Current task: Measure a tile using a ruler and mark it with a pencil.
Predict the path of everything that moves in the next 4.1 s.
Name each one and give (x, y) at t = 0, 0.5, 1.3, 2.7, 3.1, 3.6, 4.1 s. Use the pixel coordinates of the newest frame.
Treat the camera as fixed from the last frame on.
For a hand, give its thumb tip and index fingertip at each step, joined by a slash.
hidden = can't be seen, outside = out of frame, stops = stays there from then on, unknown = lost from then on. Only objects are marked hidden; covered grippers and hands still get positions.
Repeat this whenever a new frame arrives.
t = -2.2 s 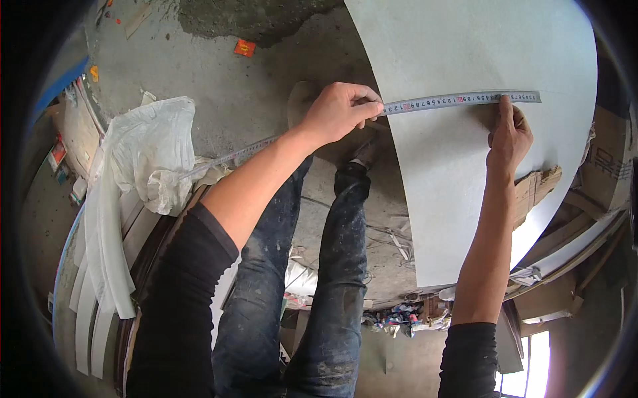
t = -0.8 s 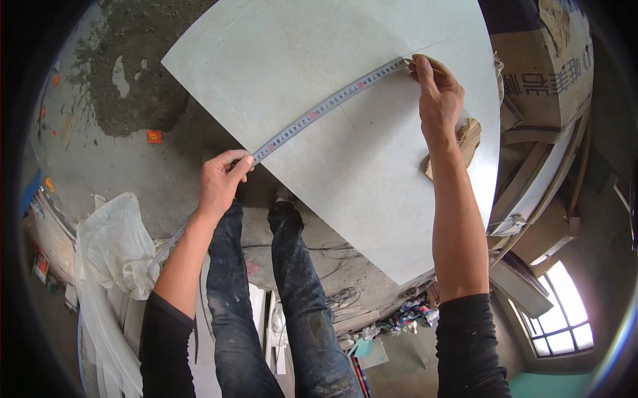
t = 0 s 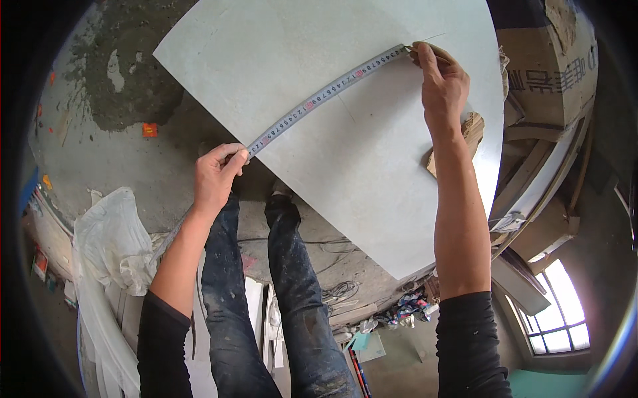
long steel ruler: (284, 123) (306, 162) (231, 168) (213, 208) (235, 260) (243, 309) (224, 316)
short brown pencil: (421, 52) (439, 99) (424, 54) (332, 175) hidden hidden hidden
left hand: (245, 153)/(248, 154) (274, 179)/(275, 182) (206, 229)/(209, 227) (203, 254)/(203, 250) (205, 296)/(205, 293) (225, 308)/(218, 302) (229, 304)/(221, 289)
right hand: (422, 46)/(416, 44) (439, 91)/(433, 90) (431, 52)/(423, 51) (339, 179)/(333, 180) (295, 284)/(299, 283) (291, 305)/(293, 304) (292, 302)/(296, 302)

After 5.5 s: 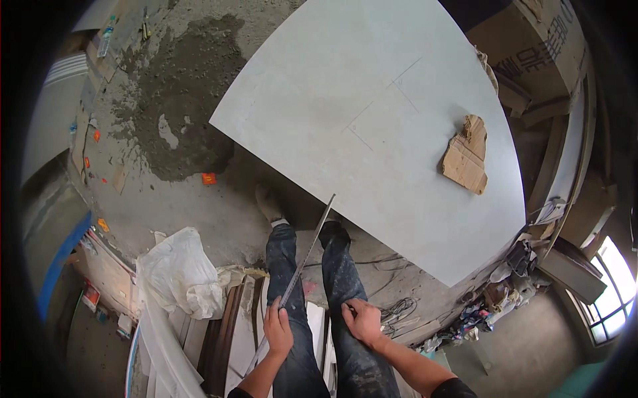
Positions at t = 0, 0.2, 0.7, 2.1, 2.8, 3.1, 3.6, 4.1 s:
long steel ruler: (292, 284) (296, 284) (407, 293) (625, 212) hidden hidden hidden hidden
left hand: (282, 310)/(279, 298) (282, 311)/(278, 300) (314, 303)/(307, 287) (178, 354)/(185, 334) (78, 360)/(86, 350) unknown
right hand: (344, 306)/(347, 305) (344, 306)/(347, 306) (344, 301)/(344, 289) (354, 341)/(342, 325) (93, 358)/(99, 346) unknown

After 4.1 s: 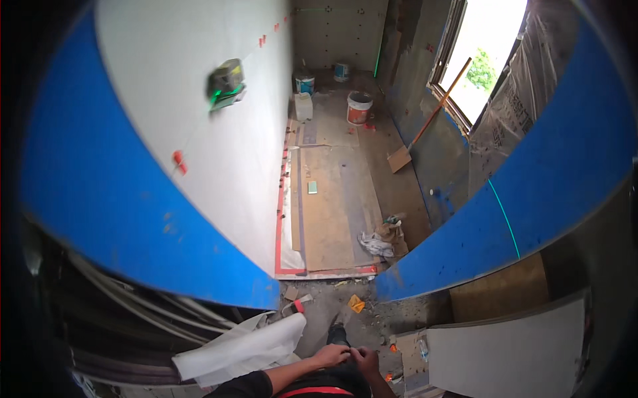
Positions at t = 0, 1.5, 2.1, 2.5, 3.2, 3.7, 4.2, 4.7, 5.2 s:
left hand: (352, 354)/(350, 352) (348, 129)/(347, 130) (362, 105)/(361, 106) (364, 105)/(363, 107) (380, 98)/(378, 100) (352, 119)/(351, 123) (328, 96)/(329, 98) (319, 89)/(318, 92) (309, 72)/(310, 74)
right hand: (352, 349)/(354, 353) (398, 169)/(397, 174) (455, 100)/(459, 102) (458, 106)/(459, 108) (459, 111)/(461, 116) (465, 119)/(468, 122) (417, 118)/(419, 118) (385, 99)/(387, 100) (361, 63)/(361, 64)

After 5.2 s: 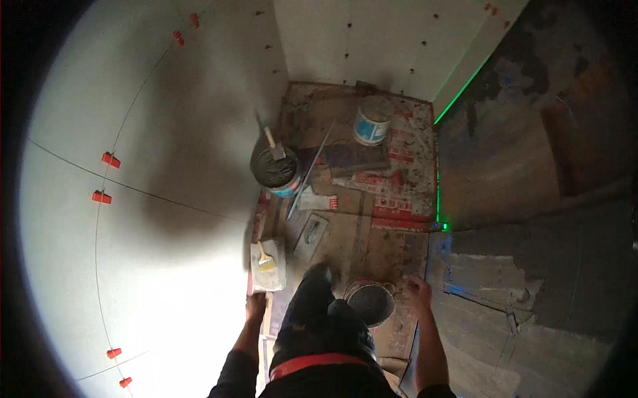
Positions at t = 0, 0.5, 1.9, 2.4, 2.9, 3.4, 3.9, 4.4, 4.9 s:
short brown pencil: hidden hidden hidden hidden hidden (310, 288) (307, 371) hidden hidden
left hand: (269, 291)/(271, 293) (307, 215)/(308, 217) (334, 130)/(337, 137) (340, 154)/(340, 157) (342, 253)/(343, 252) (313, 289)/(308, 288) (304, 371)/(304, 368) (355, 374)/(360, 371) outside
right hand: (411, 288)/(412, 282) (422, 295)/(425, 297) (388, 109)/(387, 110) (405, 96)/(407, 97) (361, 122)/(364, 123) (283, 158)/(285, 158) (263, 277)/(266, 273) (248, 336)/(248, 332) outside

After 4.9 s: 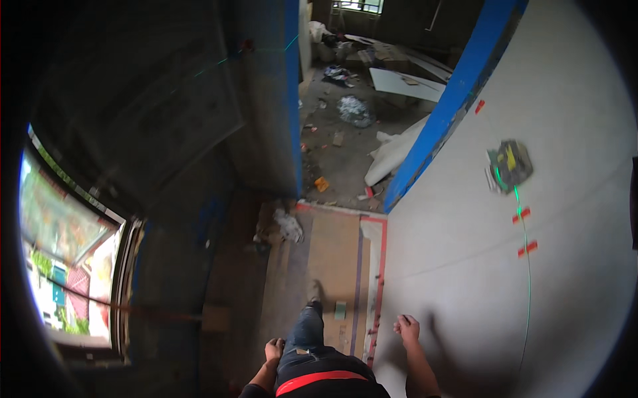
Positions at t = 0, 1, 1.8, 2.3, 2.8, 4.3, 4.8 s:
yellow and black utility knife: hidden (325, 99) (325, 99) (325, 99) (329, 96) (364, 34) (362, 34)
left hand: (275, 336)/(276, 338) (320, 158)/(318, 164) (320, 82)/(319, 86) (324, 86)/(324, 88) (321, 84)/(321, 85) (360, 31)/(361, 34) (360, 30)/(358, 32)
right hand: (397, 317)/(395, 318) (394, 138)/(392, 143) (362, 106)/(363, 108) (333, 97)/(335, 98) (327, 96)/(328, 97) (364, 32)/(366, 31) (362, 31)/(365, 31)

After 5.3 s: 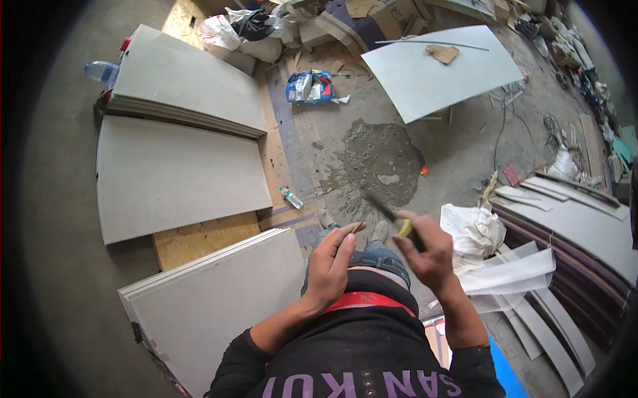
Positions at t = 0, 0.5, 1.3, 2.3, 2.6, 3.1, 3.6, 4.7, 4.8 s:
short brown pencil: (356, 229) (363, 234) (374, 242) (373, 248) (375, 250) (374, 253) hidden (378, 254) (377, 254)
yellow and black utility knife: (402, 226) (384, 246) (411, 240) (386, 249) (388, 247) (388, 252) (394, 248) (394, 254) (392, 253)
left hand: (351, 241)/(359, 232) (370, 250)/(371, 248) (372, 253)/(375, 243) (370, 253)/(373, 246) (369, 255)/(373, 246) (371, 254)/(376, 245) (372, 252)/(377, 257) (374, 255)/(379, 260) (374, 257)/(378, 259)
right hand: (396, 236)/(405, 212) (384, 260)/(390, 232) (409, 253)/(416, 229) (383, 263)/(390, 235) (386, 258)/(392, 234) (385, 265)/(392, 237) (392, 262)/(398, 235) (392, 265)/(399, 239) (390, 266)/(397, 241)

